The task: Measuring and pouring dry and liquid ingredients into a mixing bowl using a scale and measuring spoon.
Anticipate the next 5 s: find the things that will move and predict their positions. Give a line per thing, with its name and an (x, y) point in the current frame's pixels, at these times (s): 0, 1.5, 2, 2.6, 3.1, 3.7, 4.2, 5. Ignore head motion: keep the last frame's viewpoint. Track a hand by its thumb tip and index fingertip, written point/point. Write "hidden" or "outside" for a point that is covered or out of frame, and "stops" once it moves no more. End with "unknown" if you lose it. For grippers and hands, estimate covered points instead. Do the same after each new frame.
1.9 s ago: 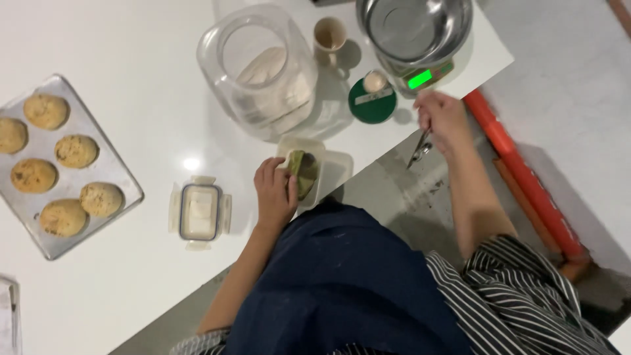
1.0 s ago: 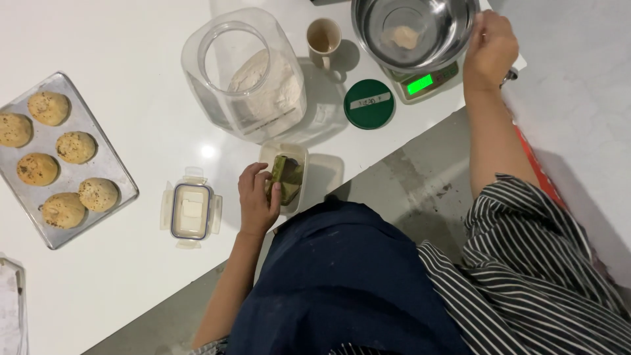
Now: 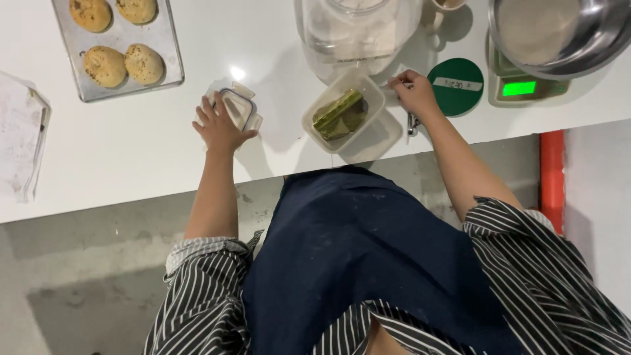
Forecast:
metal measuring spoon set: (406, 101) (428, 87) stops
rectangular plastic container with green packet: (343, 113) (339, 119) (334, 126) (335, 125) (341, 124) (347, 129) (371, 113) (387, 44)
blue-rimmed clip-on lid: (235, 110) (343, 116) (338, 124) (338, 121) (344, 121) (351, 125) (381, 109) (395, 38)
large clear flour jar: (357, 28) (357, 28) (357, 28) (357, 28) (357, 28) (357, 28) (357, 28) (434, 3)
left hand: (259, 136)/(214, 94) (329, 98)/(312, 80) (323, 105)/(314, 88) (351, 153)/(327, 92) (344, 151)/(336, 92) (320, 106)/(319, 92) (357, 148)/(359, 86) (364, 70)/(335, 3)
right hand: (390, 83)/(394, 88) (360, 103)/(364, 76) (355, 105)/(362, 86) (354, 110)/(359, 93) (361, 105)/(358, 94) (371, 111)/(369, 99) (468, 75)/(458, 75) (463, 16)/(504, 26)

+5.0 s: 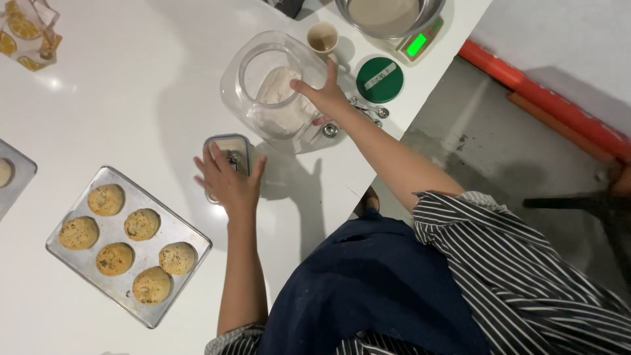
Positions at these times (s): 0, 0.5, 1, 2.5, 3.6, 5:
metal measuring spoon set: (360, 111) (360, 111) (360, 111) (360, 111) (301, 169) outside
rectangular plastic container with green packet: (231, 168) (223, 149) stops
blue-rimmed clip-on lid: (227, 166) (215, 147) stops
large clear flour jar: (276, 87) (270, 87) (226, 114) (218, 145) (221, 148) hidden
left hand: (267, 160)/(213, 144) (262, 114)/(213, 110) (200, 134)/(166, 138) (192, 161)/(171, 169) (214, 132)/(182, 144) (576, 339)/(576, 329)
right hand: (294, 84)/(334, 58) (371, 92)/(374, 103) (426, 56)/(422, 43) (404, 65)/(401, 46) (331, 147)/(313, 141) outside

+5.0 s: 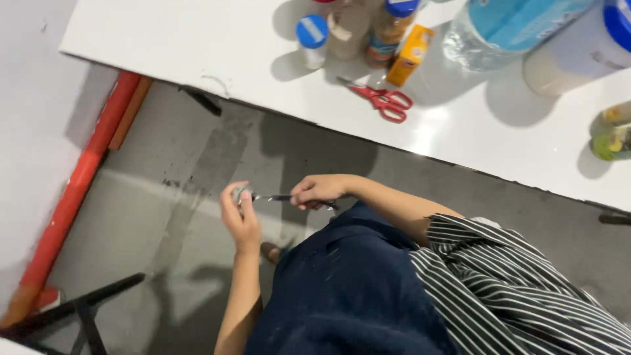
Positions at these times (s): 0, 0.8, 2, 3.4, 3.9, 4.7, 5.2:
metal measuring spoon set: (284, 198) (400, 157) (390, 85) (161, 299) (147, 311) (128, 283) (159, 306)
small jar with light blue lid: (313, 39) (327, 33) outside hidden hidden hidden hidden
small beige jar of white powder: (347, 30) (347, 30) (334, 67) outside outside outside outside
round beige jar lid: (348, 20) (348, 20) (305, 87) outside (170, 350) outside outside
left hand: (244, 194)/(241, 187) (335, 61)/(303, 14) (324, 89)/(282, 76) (199, 341)/outside (189, 314)/outside (196, 351)/outside outside
right hand: (296, 206)/(304, 212) (417, 134)/(427, 150) (431, 64)/(406, 65) outside (194, 337)/outside outside outside

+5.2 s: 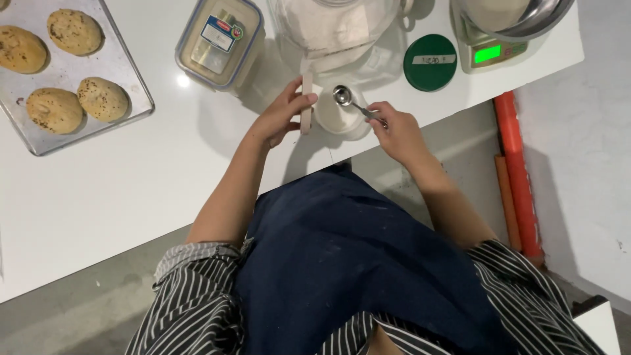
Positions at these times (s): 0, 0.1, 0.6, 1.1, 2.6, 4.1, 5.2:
metal measuring spoon set: (367, 111) (364, 112) (357, 124) (378, 122) outside (426, 82) (426, 82)
small beige jar of white powder: (340, 110) (340, 110) (340, 110) (340, 110) (379, 87) (348, 120) (359, 125)
round beige jar lid: (307, 103) (308, 113) (312, 117) (323, 115) (341, 94) (328, 115) (347, 121)
left hand: (315, 98)/(302, 78) (314, 107)/(305, 89) (317, 109)/(312, 96) (330, 106)/(322, 92) (360, 109)/(345, 65) (336, 142)/(325, 86) (335, 146)/(323, 101)
right hand: (372, 120)/(370, 108) (365, 121)/(362, 112) (352, 125)/(347, 123) (384, 124)/(380, 119) outside (366, 104)/(363, 85) (344, 152)/(338, 99)

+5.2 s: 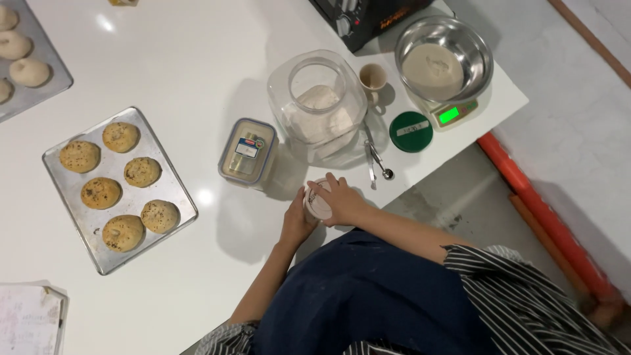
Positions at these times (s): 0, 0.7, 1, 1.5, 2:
rectangular plastic container with green packet: (250, 158) (242, 144) (236, 129) stops
blue-rimmed clip-on lid: (247, 151) (238, 137) (231, 122) stops
small beige jar of white powder: (319, 203) (321, 205) (321, 202) (332, 201) (263, 192)
round beige jar lid: (321, 199) (321, 203) (321, 200) (331, 199) (261, 189)
left hand: (321, 223)/(300, 188) (257, 167)/(237, 170) (268, 167)/(252, 168) (348, 211)/(329, 176) (284, 195)/(247, 175)
right hand: (328, 226)/(309, 184) (328, 234)/(307, 186) (328, 231)/(307, 184) (404, 142)/(399, 140) (475, 102)/(476, 104)

